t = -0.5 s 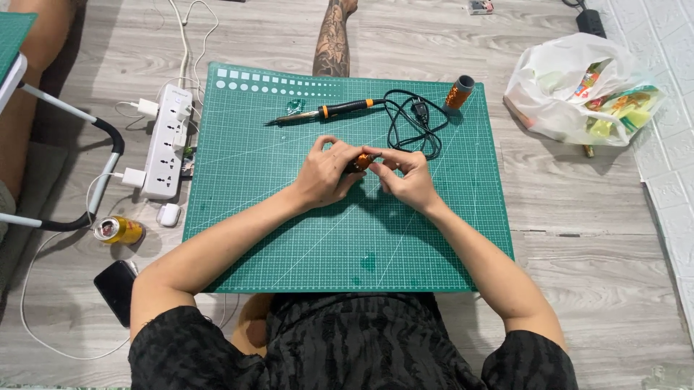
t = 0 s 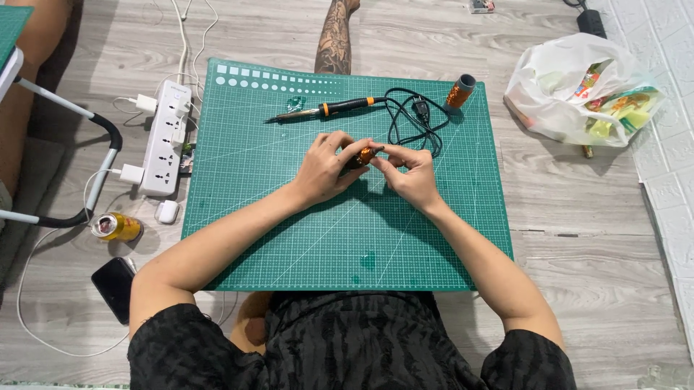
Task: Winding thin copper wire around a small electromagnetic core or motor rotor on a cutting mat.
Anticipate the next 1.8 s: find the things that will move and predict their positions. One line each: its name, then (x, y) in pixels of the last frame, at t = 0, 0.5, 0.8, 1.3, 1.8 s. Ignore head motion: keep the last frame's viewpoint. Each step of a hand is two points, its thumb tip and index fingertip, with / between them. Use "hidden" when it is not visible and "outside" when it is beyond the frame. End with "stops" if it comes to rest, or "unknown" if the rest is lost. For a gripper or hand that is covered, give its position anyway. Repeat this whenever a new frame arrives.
left hand: (367, 166)/(371, 138) (366, 167)/(363, 145) (361, 164)/(365, 142) (351, 157)/(369, 151) (366, 169)/(364, 144)

